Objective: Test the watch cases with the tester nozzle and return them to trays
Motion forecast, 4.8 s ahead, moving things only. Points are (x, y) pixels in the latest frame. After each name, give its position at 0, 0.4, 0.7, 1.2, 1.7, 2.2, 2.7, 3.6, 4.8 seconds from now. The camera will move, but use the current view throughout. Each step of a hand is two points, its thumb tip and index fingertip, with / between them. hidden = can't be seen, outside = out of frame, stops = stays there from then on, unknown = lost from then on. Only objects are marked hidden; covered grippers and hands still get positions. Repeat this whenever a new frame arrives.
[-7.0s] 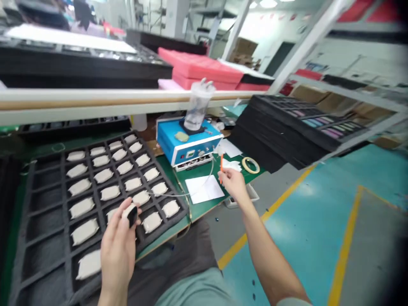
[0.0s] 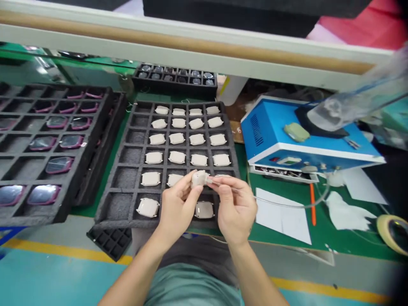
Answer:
clear tester tube with nozzle: (280, 204) (279, 200) (280, 201) (280, 200) (286, 200) (284, 196) (286, 196) (285, 201) (287, 191)
right hand: (222, 185)/(219, 183) (221, 183)/(217, 181) (221, 183)/(217, 181) (220, 183)/(217, 180) (221, 181)/(216, 179) (221, 177)/(217, 176) (222, 177)/(216, 175) (219, 181)/(214, 180) (225, 171)/(215, 172)

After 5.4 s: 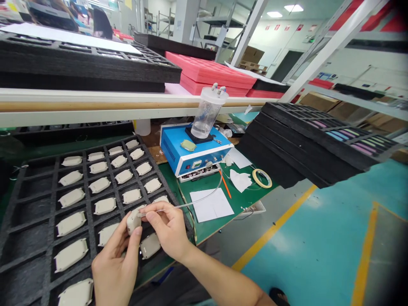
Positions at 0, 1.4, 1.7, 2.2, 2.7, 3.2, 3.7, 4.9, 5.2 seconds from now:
beige watch case: (135, 220) (137, 225) (136, 224) (136, 222) (136, 222) (137, 222) (150, 220) stops
clear tester tube with nozzle: (194, 202) (192, 209) (194, 207) (197, 205) (197, 204) (197, 206) (209, 212) (206, 210) (206, 210)
left hand: (138, 227)/(131, 214) (141, 233)/(136, 215) (140, 232)/(134, 216) (140, 230)/(135, 215) (140, 230)/(134, 215) (141, 230)/(136, 214) (153, 226)/(147, 211) stops
right hand: (145, 212)/(142, 214) (148, 219)/(146, 219) (148, 217)/(145, 218) (147, 215)/(144, 217) (147, 215)/(144, 217) (148, 215)/(145, 216) (162, 213)/(158, 214) stops

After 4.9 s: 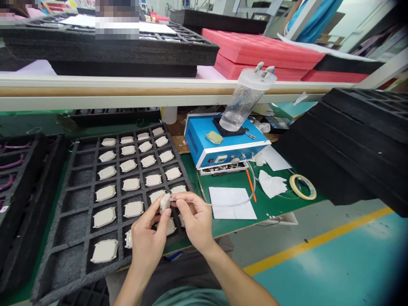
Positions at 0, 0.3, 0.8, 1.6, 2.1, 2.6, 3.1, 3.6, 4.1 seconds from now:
beige watch case: (165, 202) (165, 202) (165, 202) (164, 206) (74, 296) (78, 305) (66, 285) (67, 285) (82, 276)
beige watch case: (105, 251) (105, 251) (105, 251) (105, 251) (105, 251) (106, 274) (102, 253) (101, 252) (108, 251)
clear tester tube with nozzle: (225, 206) (225, 205) (225, 206) (225, 209) (222, 218) stops
left hand: (169, 209)/(164, 196) (170, 209)/(164, 195) (169, 209)/(164, 195) (167, 209)/(165, 196) (96, 277)/(90, 270) (95, 286)/(96, 265) (93, 258)/(98, 248) (95, 261)/(97, 253) (108, 260)/(107, 244)
right hand: (178, 199)/(173, 199) (178, 199)/(173, 199) (178, 199)/(174, 199) (180, 201)/(177, 201) (130, 252)/(131, 244) (110, 276)/(104, 275) (109, 261)/(107, 246) (105, 261)/(106, 244) (109, 256)/(113, 239)

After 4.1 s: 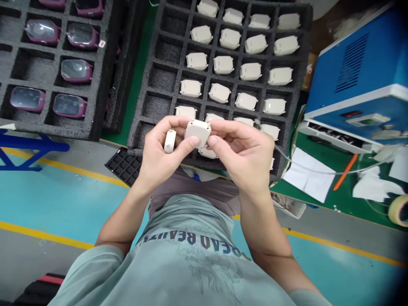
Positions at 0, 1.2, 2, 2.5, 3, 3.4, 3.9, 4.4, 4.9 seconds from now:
beige watch case: (170, 141) (172, 149) (170, 139) (149, 140) (178, 146) (200, 156) (173, 133) (167, 132) (192, 141)
beige watch case: (198, 133) (197, 140) (184, 129) (179, 127) stops
clear tester tube with nozzle: (316, 172) (316, 172) (316, 172) (316, 172) (316, 172) (316, 172) (319, 168) (315, 167) (323, 168)
left hand: (204, 139)/(193, 127) (199, 144)/(196, 135) (180, 135)/(178, 125) (156, 123)/(163, 131) (175, 141)/(180, 140) (201, 161)/(202, 153) (175, 130)/(171, 125) (167, 125)/(166, 120) (196, 132)/(193, 127)
right hand: (207, 136)/(205, 124) (206, 141)/(203, 134) (228, 135)/(223, 131) (225, 122)/(219, 116) (193, 153)/(183, 153) (216, 161)/(205, 165) (237, 137)/(230, 144) (215, 125)/(216, 126) (210, 148)/(219, 150)

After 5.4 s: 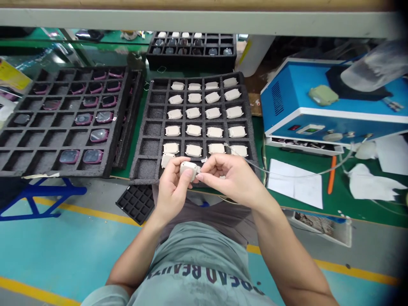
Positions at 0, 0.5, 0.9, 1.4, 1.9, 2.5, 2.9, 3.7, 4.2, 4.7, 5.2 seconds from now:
beige watch case: (189, 171) (200, 174) (204, 179) (206, 176) (203, 159) (215, 150) (228, 146) stops
clear tester tube with nozzle: (287, 176) (287, 176) (287, 176) (287, 176) (290, 174) (318, 166) (313, 171) (308, 168) stops
left hand: (193, 168)/(191, 162) (204, 172)/(201, 164) (208, 173)/(207, 169) (208, 175)/(209, 172) (221, 161)/(207, 157) (215, 149)/(213, 139) (230, 153)/(227, 142) stops
right hand: (197, 176)/(201, 177) (205, 178)/(210, 179) (210, 184)/(214, 181) (204, 183)/(207, 168) (316, 172)/(313, 179) (253, 146)/(250, 143) (254, 149)/(254, 147) (250, 150)/(251, 148) stops

